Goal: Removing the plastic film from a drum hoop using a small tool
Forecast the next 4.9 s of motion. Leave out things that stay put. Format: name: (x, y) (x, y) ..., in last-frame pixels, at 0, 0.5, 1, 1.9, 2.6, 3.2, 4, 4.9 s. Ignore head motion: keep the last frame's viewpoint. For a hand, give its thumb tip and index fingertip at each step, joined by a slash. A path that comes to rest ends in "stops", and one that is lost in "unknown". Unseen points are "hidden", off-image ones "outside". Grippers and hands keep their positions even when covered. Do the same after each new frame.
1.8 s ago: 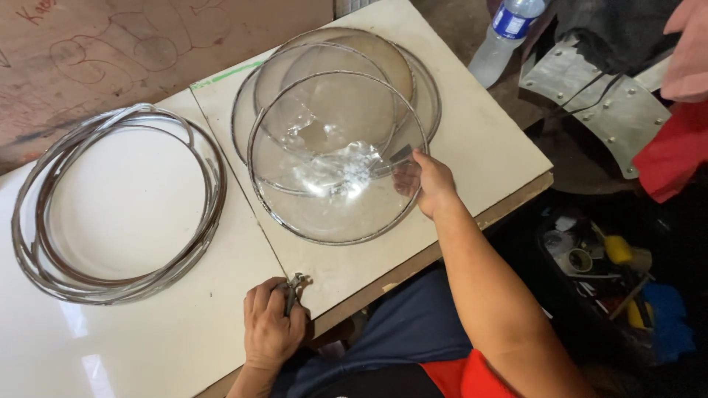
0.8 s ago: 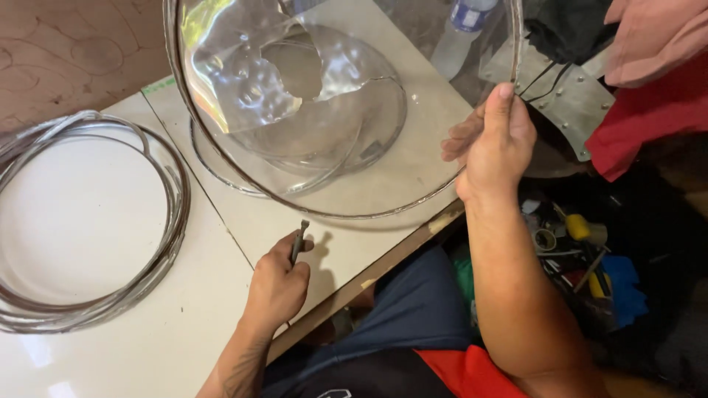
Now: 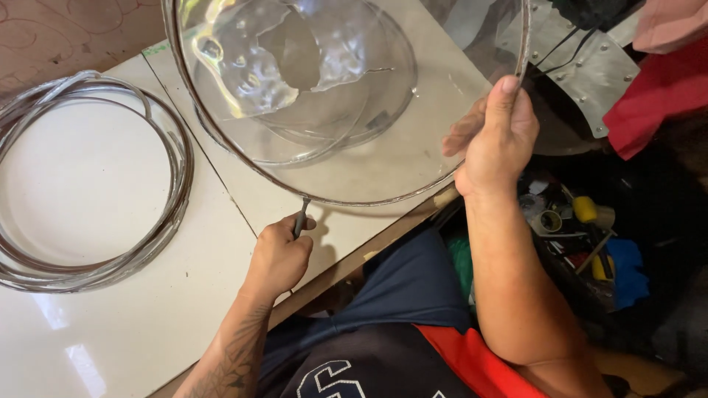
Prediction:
drum hoop with torn clear film: (347, 50) (341, 61) (345, 70) (363, 71) (354, 76) (358, 76) (356, 79) (355, 83)
small dark metal pincers: (300, 220) (299, 223) (298, 225) (297, 233) (300, 236) (298, 239) (306, 243) (305, 240)
left hand: (301, 246)/(313, 227) (301, 247)/(314, 235) (299, 244)/(308, 244) (304, 253)/(316, 238) (302, 255)/(315, 245) (299, 258)/(309, 256) (312, 264)/(326, 244) (317, 259)/(328, 247)
right hand: (517, 79)/(487, 107) (507, 106)/(476, 136) (504, 121)/(475, 150) (512, 116)/(481, 139) (510, 129)/(481, 155) (511, 122)/(480, 148) (506, 125)/(478, 152) (504, 135)/(475, 161)

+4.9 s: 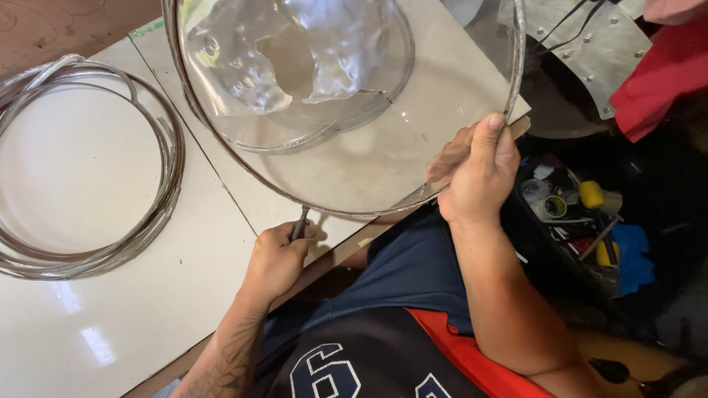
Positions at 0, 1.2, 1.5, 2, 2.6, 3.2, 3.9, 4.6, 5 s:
drum hoop with torn clear film: (345, 61) (366, 52) (371, 42) (361, 48) (359, 49) (351, 45) (342, 50) (362, 48) (376, 49)
small dark metal pincers: (299, 227) (300, 218) (304, 221) (308, 221) (304, 220) (305, 223) (310, 225) (312, 228) (315, 235)
left hand: (311, 246)/(323, 233) (298, 236)/(312, 226) (299, 244)/(316, 229) (307, 241)/(322, 231) (303, 240)/(316, 238) (304, 243)/(321, 228) (310, 245)/(323, 240) (310, 246)/(323, 242) (315, 258)/(329, 246)
right hand: (502, 115)/(472, 143) (517, 105)/(487, 134) (534, 110)/(499, 139) (525, 126)/(491, 151) (519, 122)/(486, 147) (524, 115)/(489, 140) (517, 125)/(484, 151) (522, 112)/(488, 139) (529, 117)/(494, 141)

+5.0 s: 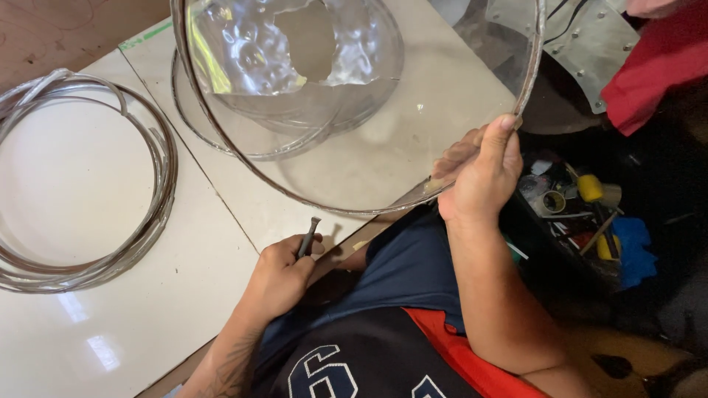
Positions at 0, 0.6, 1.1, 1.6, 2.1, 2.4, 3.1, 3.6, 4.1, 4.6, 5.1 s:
drum hoop with torn clear film: (360, 53) (334, 59) (337, 59) (344, 57) (356, 51) (353, 51) (337, 58) (344, 51) (368, 55) (347, 107) (339, 108)
small dark metal pincers: (308, 240) (313, 233) (310, 228) (308, 229) (308, 229) (311, 230) (312, 227) (307, 231) (294, 230) (261, 223) (288, 227)
left hand: (308, 262)/(323, 250) (311, 254)/(326, 244) (312, 245)/(326, 244) (308, 245)/(318, 247) (308, 249)/(320, 244) (311, 253)/(327, 237) (313, 245)/(325, 244) (309, 247)/(319, 246) (297, 250)/(310, 232) (269, 235)/(267, 217) (289, 241)/(288, 230)
right hand: (515, 116)/(481, 141) (500, 135)/(470, 160) (495, 147)/(471, 175) (497, 141)/(470, 168) (503, 124)/(472, 149) (506, 129)/(473, 153) (492, 148)/(465, 172) (491, 126)/(461, 152) (506, 124)/(475, 147) (438, 126)/(420, 139) (418, 132)/(409, 131)

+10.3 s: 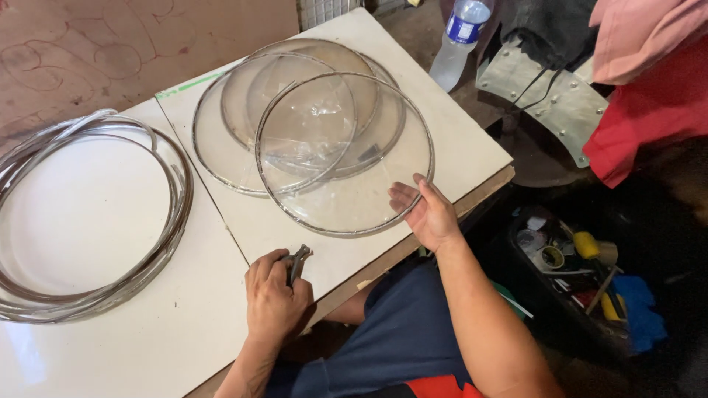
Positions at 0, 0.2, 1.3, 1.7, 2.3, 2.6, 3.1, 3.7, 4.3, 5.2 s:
drum hoop with torn clear film: (344, 154) (345, 154) (346, 155) (347, 159) (348, 157) (356, 112) (375, 78) (372, 88) (359, 106) (381, 110)
small dark metal pincers: (297, 265) (296, 265) (294, 261) (291, 262) (289, 298) (289, 296) (303, 274) (312, 266) (314, 270) (311, 280)
left hand: (294, 283)/(293, 266) (292, 283)/(293, 266) (292, 276)/(291, 261) (292, 271)/(288, 267) (293, 311)/(304, 299) (302, 310)/(307, 308) (301, 299)/(312, 262) (313, 296)/(320, 262) (315, 291)/(325, 276) (314, 301)/(326, 282)
right hand: (421, 180)/(415, 179) (422, 181)/(416, 179) (419, 182)/(419, 189) (435, 168)/(422, 181) (429, 144)/(422, 156) (473, 142)/(457, 158) (539, 142)/(505, 160) (536, 152)/(504, 170) (520, 192)/(500, 210) (525, 184)/(500, 202)

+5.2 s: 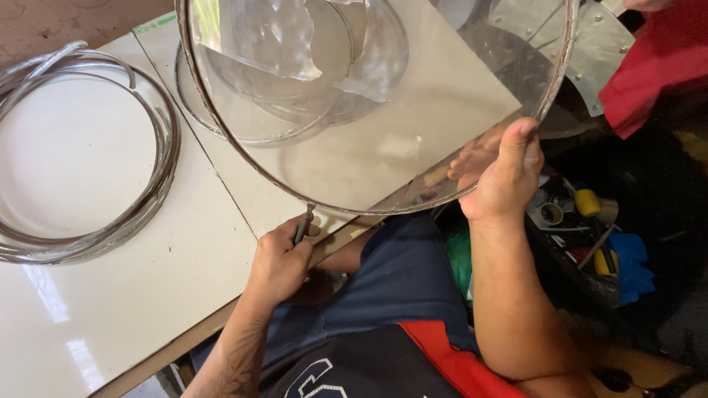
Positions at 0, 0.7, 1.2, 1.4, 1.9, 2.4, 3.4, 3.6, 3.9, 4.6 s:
drum hoop with torn clear film: (376, 39) (376, 43) (360, 48) (351, 51) (373, 52) (390, 55) (385, 57) (384, 59) (367, 67) (405, 53)
right hand: (529, 123)/(500, 144) (525, 131)/(500, 157) (516, 143)/(489, 169) (503, 155)/(482, 179) (514, 137)/(490, 165) (524, 121)/(485, 149) (522, 153)/(494, 178) (517, 173)/(488, 190) (491, 206)/(479, 217) (540, 134)/(502, 164)

